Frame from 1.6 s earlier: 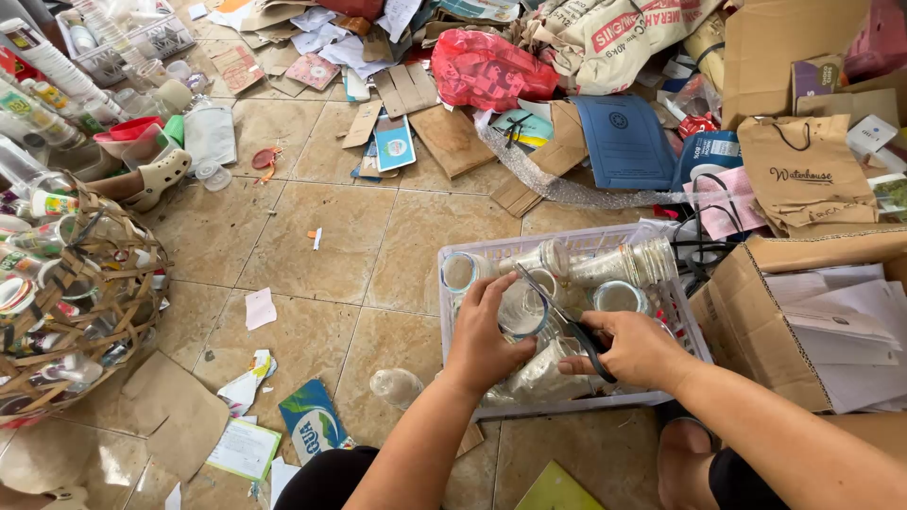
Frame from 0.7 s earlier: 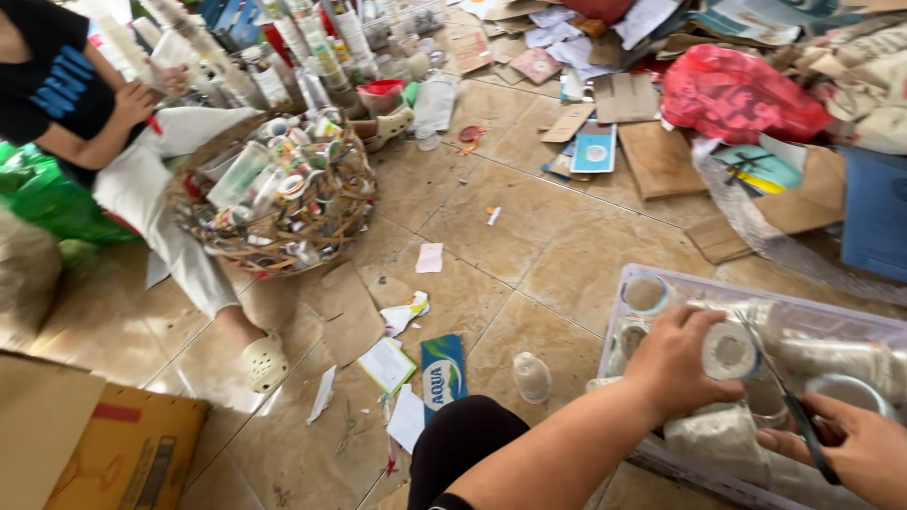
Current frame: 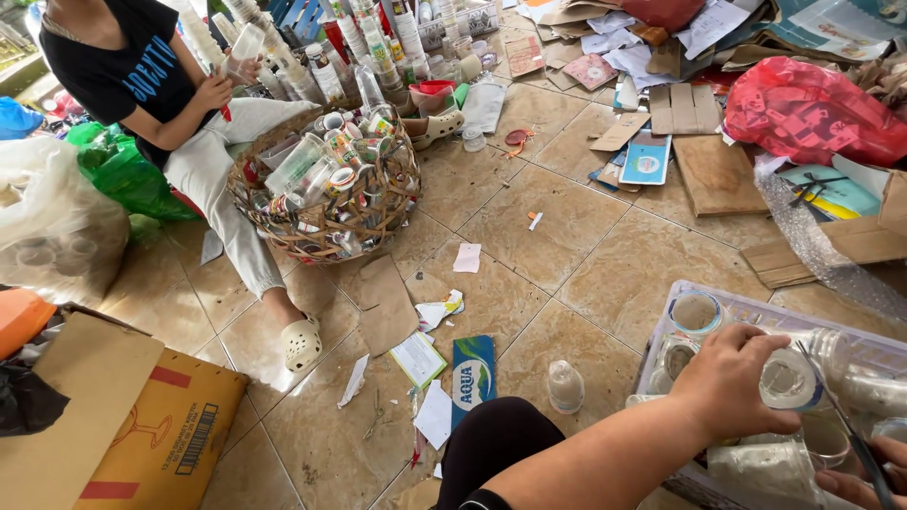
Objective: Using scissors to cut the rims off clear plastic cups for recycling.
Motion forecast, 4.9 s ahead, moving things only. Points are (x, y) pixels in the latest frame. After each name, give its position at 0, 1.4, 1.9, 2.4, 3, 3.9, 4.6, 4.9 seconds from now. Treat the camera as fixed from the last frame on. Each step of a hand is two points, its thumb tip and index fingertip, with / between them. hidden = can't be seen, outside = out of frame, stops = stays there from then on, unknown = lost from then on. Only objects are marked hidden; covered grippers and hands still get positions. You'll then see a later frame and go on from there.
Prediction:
black-handled scissors: (853, 439) hidden hidden (871, 434) (845, 422) (895, 398) outside (854, 455)
clear plastic cup with blue-edged rim: (788, 380) (796, 383) (802, 387) (801, 380) (779, 370) (821, 415) (808, 394) (769, 348)
left hand: (792, 424)/(784, 338) (797, 427)/(785, 341) (802, 433)/(795, 345) (797, 426)/(797, 336) (778, 414)/(782, 333) (825, 457)/(836, 372) (824, 447)/(812, 357) (811, 399)/(758, 313)

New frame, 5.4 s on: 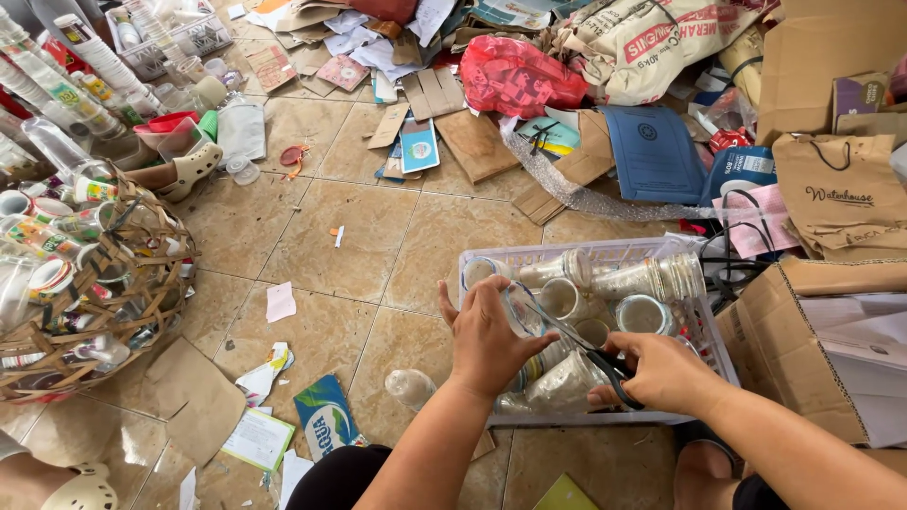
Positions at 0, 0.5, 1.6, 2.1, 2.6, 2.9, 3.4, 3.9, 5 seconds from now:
black-handled scissors: (590, 351) (583, 351) (580, 350) (581, 351) (584, 352) (585, 352) (585, 352) (621, 348) (607, 334)
clear plastic cup with blue-edged rim: (522, 310) (519, 315) (517, 316) (518, 317) (520, 317) (520, 318) (521, 318) (551, 329) (511, 303)
left hand: (557, 335)/(505, 288) (545, 337)/(504, 289) (550, 337)/(500, 290) (551, 339)/(501, 292) (552, 339)/(503, 292) (550, 340)/(501, 293) (554, 340)/(504, 291) (571, 373)/(549, 296) (547, 333)/(503, 273)
right hand: (592, 405)/(612, 375) (583, 397)/(600, 367) (587, 389)/(603, 366) (594, 388)/(604, 367) (595, 387)/(606, 365) (595, 389)/(606, 367) (594, 391)/(605, 367) (606, 399)/(611, 364) (613, 372)/(614, 337)

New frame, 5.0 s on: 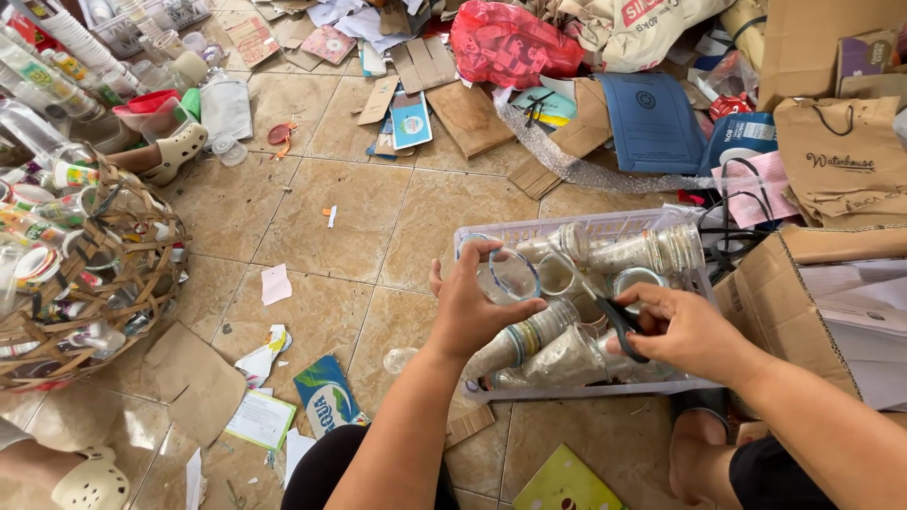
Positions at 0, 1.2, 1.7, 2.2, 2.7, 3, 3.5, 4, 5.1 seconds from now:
black-handled scissors: (608, 307) (591, 312) (604, 268) (592, 252) (577, 257) (581, 259) (594, 253) (628, 239) (590, 245)
clear plastic cup with blue-edged rim: (509, 279) (512, 282) (555, 301) (533, 290) (399, 305) (386, 353) (402, 365) (418, 363) (411, 373)
left hand: (546, 309)/(499, 249) (550, 307)/(503, 254) (585, 350)/(559, 262) (488, 280)/(500, 272) (384, 310)/(362, 295) (379, 353)/(363, 334) (391, 374)/(388, 360) (396, 349)/(392, 327) (564, 343)/(550, 322)
right hand: (614, 347)/(615, 310) (616, 354)/(605, 320) (589, 306)/(600, 282) (571, 292)/(582, 266) (570, 289)/(570, 279) (574, 293)/(574, 281) (587, 282)/(585, 268) (606, 272)/(621, 252) (589, 279)/(598, 267)

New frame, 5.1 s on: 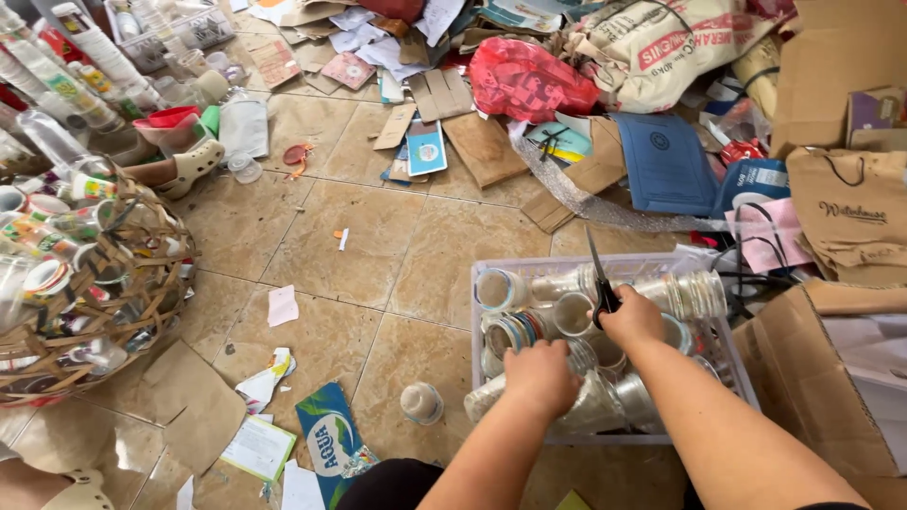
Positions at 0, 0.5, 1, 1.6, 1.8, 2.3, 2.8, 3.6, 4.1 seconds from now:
black-handled scissors: (602, 282) (595, 285) (615, 265) (664, 286) (640, 353) (630, 357) (623, 347) stops
clear plastic cup: (574, 313) (572, 312) (571, 307) (614, 331) (591, 305) (590, 304) (590, 306) (593, 309) (584, 306)
left hand: (577, 379)/(563, 357) (583, 384)/(564, 361) (594, 361)/(542, 276) (624, 367)/(584, 285) (609, 331)/(553, 276) (606, 332)/(548, 283) (605, 339)/(544, 291) (609, 337)/(538, 296) (595, 345)/(537, 288)
right hand: (601, 315)/(609, 304) (586, 318)/(605, 306) (600, 300)/(607, 286) (636, 323)/(641, 309) (635, 391)/(630, 371) (623, 402)/(632, 382) (618, 400)/(632, 384) (631, 395)/(639, 370) (631, 403)/(638, 378)

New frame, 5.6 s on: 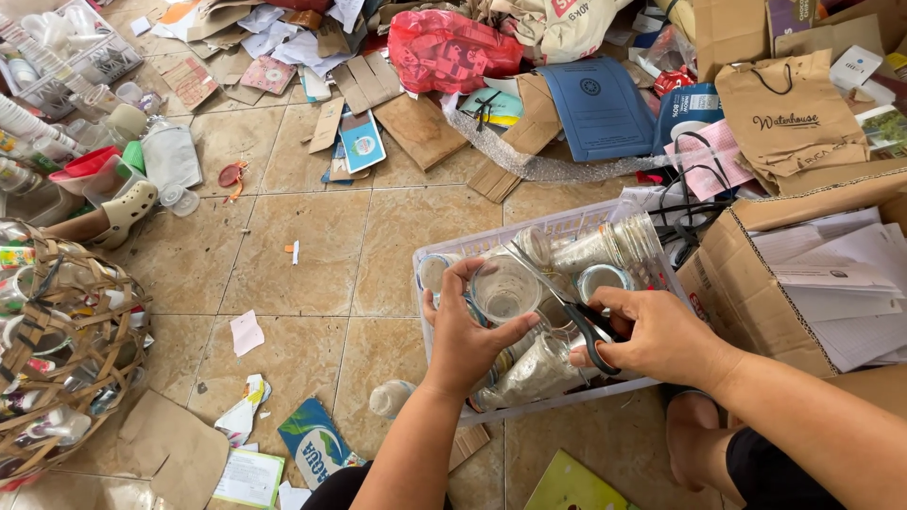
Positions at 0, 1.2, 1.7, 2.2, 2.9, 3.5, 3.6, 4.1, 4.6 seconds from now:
left hand: (544, 322)/(484, 264) (539, 323)/(491, 259) (542, 325)/(495, 261) (544, 328)/(499, 262) (548, 336)/(505, 266) (548, 314)/(495, 279) (550, 316)/(495, 278) (549, 320)/(496, 278) (552, 326)/(505, 273)

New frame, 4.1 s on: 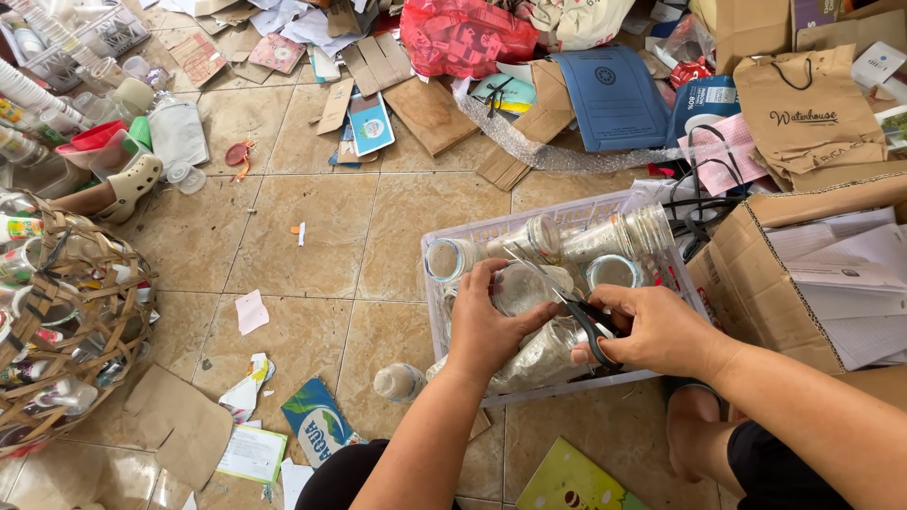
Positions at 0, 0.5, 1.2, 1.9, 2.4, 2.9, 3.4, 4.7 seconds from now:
left hand: (559, 310)/(505, 266) (562, 316)/(514, 262) (555, 317)/(504, 266) (558, 315)/(505, 266) (559, 320)/(512, 263) (553, 321)/(512, 263) (552, 312)/(509, 262) (539, 317)/(501, 260)

